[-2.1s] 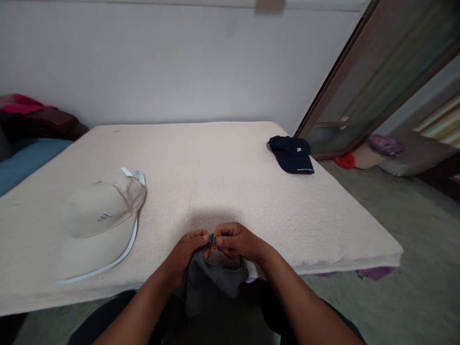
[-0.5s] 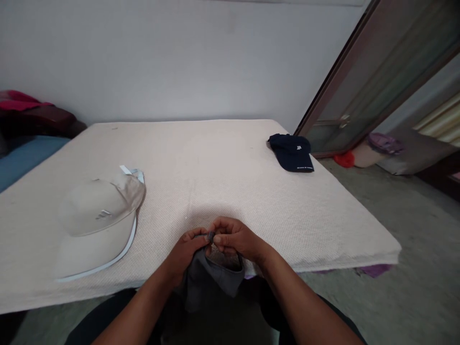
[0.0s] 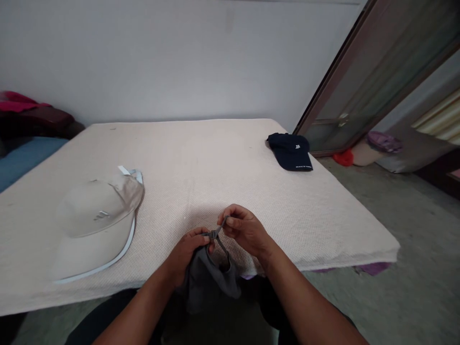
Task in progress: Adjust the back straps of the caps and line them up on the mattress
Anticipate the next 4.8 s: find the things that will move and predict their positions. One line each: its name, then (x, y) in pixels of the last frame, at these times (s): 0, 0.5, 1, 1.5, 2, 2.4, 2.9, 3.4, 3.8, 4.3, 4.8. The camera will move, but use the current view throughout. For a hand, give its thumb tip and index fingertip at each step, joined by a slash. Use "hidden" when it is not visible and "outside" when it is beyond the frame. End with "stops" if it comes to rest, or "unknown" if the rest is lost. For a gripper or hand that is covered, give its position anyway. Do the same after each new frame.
left hand: (212, 240)/(213, 240) (212, 238)/(211, 238) (215, 241)/(213, 242) (217, 243)/(214, 241) (213, 240)/(213, 239) (212, 239)/(211, 239) (209, 233)/(207, 232) (213, 233)/(210, 230) (213, 232)/(211, 234) stops
right hand: (226, 221)/(226, 219) (219, 232)/(218, 228) (217, 238)/(218, 236) (218, 239)/(219, 238) (215, 236)/(216, 235) (213, 236)/(214, 235) (216, 232)/(216, 227) (217, 231)/(219, 233) (221, 220)/(225, 223) (220, 225)/(225, 227) (221, 235)/(223, 235)

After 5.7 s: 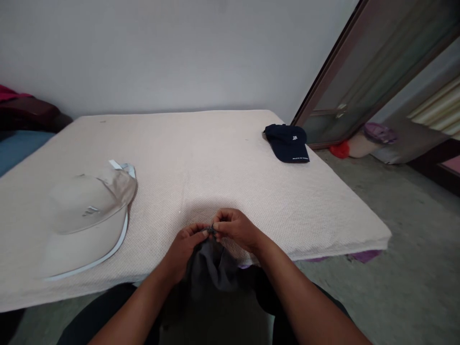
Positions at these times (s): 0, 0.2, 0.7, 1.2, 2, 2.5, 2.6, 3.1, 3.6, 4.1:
right hand: (214, 227)/(217, 229) (214, 228)/(217, 229) (217, 234)/(219, 234) (219, 234)/(220, 235) (215, 231)/(217, 232) (215, 231)/(216, 232) (215, 231)/(216, 232) (214, 233)/(215, 232) (223, 216)/(225, 217) (218, 229)/(220, 227)

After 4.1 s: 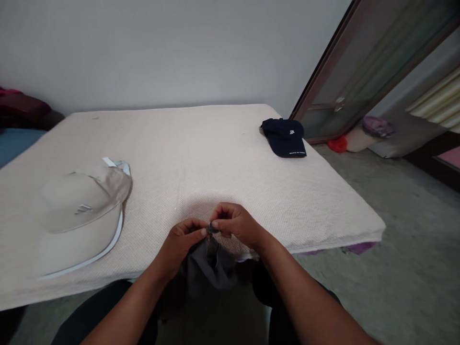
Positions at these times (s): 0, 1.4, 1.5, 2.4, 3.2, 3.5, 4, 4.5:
left hand: (209, 230)/(208, 227) (215, 233)/(215, 230) (216, 233)/(216, 230) (216, 232)/(212, 233) (217, 229)/(214, 232) (216, 231)/(213, 235) (213, 235)/(210, 237) (212, 233)/(209, 236)
right hand: (213, 224)/(214, 223) (218, 231)/(216, 229) (218, 231)/(216, 228) (214, 229)/(214, 227) (214, 228)/(215, 226) (215, 231)/(212, 226) (219, 239)/(213, 232) (216, 237)/(209, 230)

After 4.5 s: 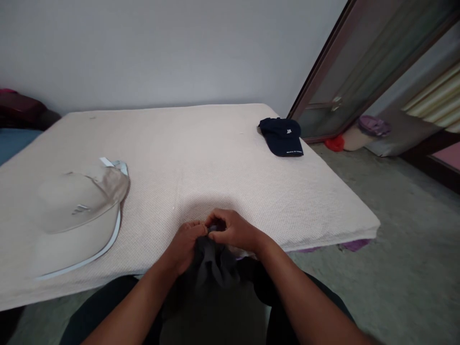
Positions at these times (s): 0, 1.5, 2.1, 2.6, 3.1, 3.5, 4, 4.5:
gray baseball cap with 'Always' lettering: (215, 265) (213, 263) (220, 268) (185, 228) (200, 206) (245, 117) (252, 139) (249, 142)
left hand: (209, 232)/(206, 235) (208, 225)/(207, 233) (217, 252)/(225, 244) unknown
right hand: (214, 235)/(206, 229) (217, 235)/(213, 226) (224, 202)/(224, 198) (230, 219)/(221, 216) (244, 201)/(238, 195) (270, 125)/(270, 120) (272, 147)/(271, 149) (242, 195)/(241, 193)

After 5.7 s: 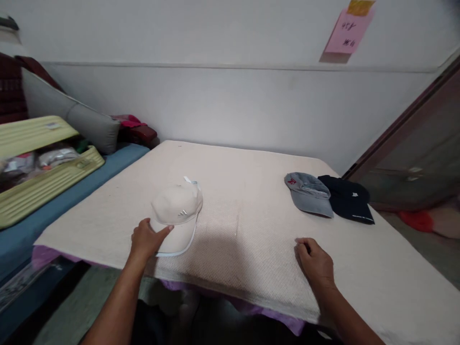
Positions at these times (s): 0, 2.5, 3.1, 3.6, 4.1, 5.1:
beige baseball cap: (176, 215) (296, 291) (285, 302) (287, 304) (281, 307) (278, 310)
left hand: (171, 224)/(148, 219) (264, 282)/(273, 267) (272, 255)/(272, 250) (272, 255)/(271, 256) (274, 255)/(272, 254) (278, 262)/(279, 267)

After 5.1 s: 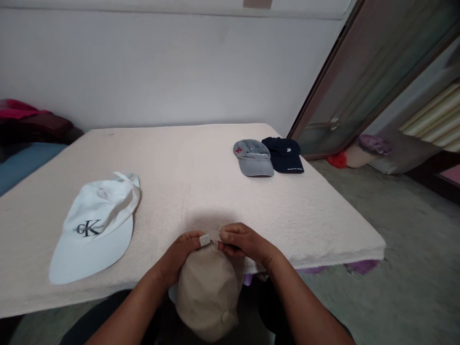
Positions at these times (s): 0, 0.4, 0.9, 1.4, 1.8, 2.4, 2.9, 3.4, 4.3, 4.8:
left hand: (207, 239)/(210, 243) (209, 239)/(211, 243) (208, 240)/(208, 242) (211, 244)/(210, 245) (212, 244)/(211, 249) (213, 246)/(212, 248) (214, 245)/(215, 247) (213, 245)/(216, 247) (215, 247)/(221, 249) (210, 245)/(215, 243)
right hand: (221, 235)/(221, 248) (219, 238)/(223, 249) (218, 240)/(225, 249) (219, 238)/(226, 243) (219, 241)/(224, 244) (220, 242)/(223, 241) (217, 242)/(222, 243) (218, 241)/(221, 243) (216, 244)/(212, 240) (222, 238)/(219, 234)

